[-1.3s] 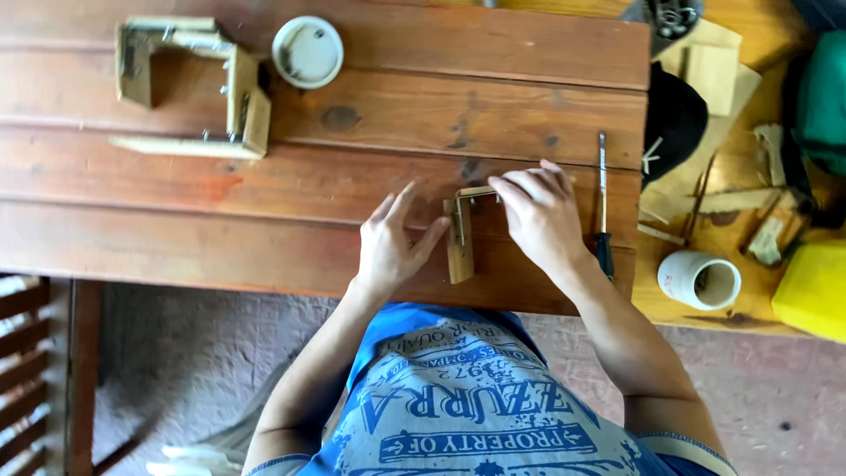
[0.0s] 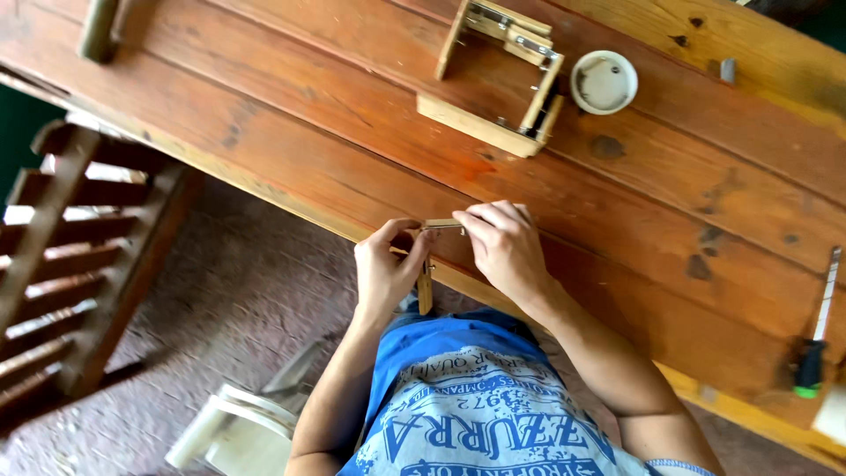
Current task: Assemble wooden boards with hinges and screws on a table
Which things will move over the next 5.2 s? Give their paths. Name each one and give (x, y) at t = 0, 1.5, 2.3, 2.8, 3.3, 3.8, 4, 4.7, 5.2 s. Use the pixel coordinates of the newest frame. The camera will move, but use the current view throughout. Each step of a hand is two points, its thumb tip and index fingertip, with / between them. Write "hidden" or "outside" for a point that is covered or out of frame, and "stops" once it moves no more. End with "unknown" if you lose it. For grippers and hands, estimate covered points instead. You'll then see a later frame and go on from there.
hinged pair of wooden boards: (427, 245) (408, 83) (417, 87) (414, 82) (412, 76) (420, 81) stops
left hand: (430, 230)/(419, 222) (394, 82)/(392, 81) (407, 92)/(401, 92) (407, 87)/(400, 92) (410, 74)/(409, 47) (411, 87)/(409, 66) (413, 87)/(410, 68) (387, 139)/(378, 109) (393, 205)/(385, 162)
right hand: (471, 225)/(457, 220) (446, 139)/(443, 127) (471, 141)/(470, 128) (469, 137)/(464, 129) (472, 135)/(466, 126) (474, 135)/(475, 124) (475, 136)/(475, 126) (488, 177)/(500, 167) (459, 222)/(487, 214)

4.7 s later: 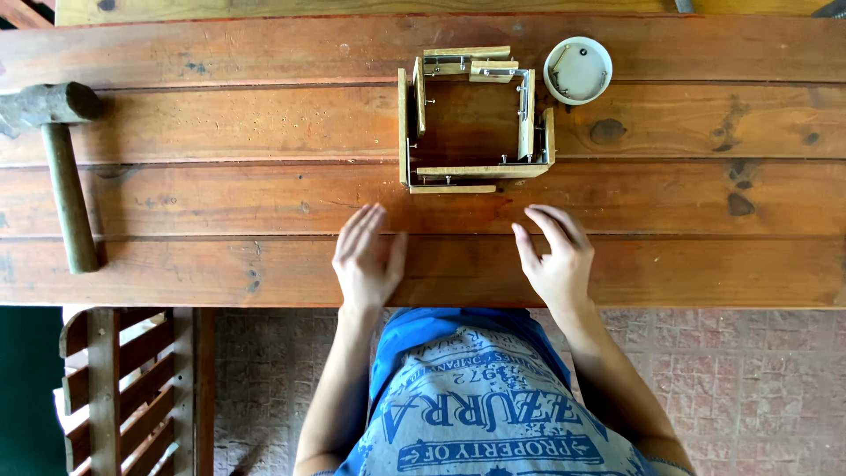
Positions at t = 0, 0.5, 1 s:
left hand: (406, 231)/(386, 208) (436, 284)/(411, 249) (453, 338)/(432, 316)
right hand: (516, 224)/(524, 212) (505, 272)/(528, 255) (523, 324)/(533, 313)

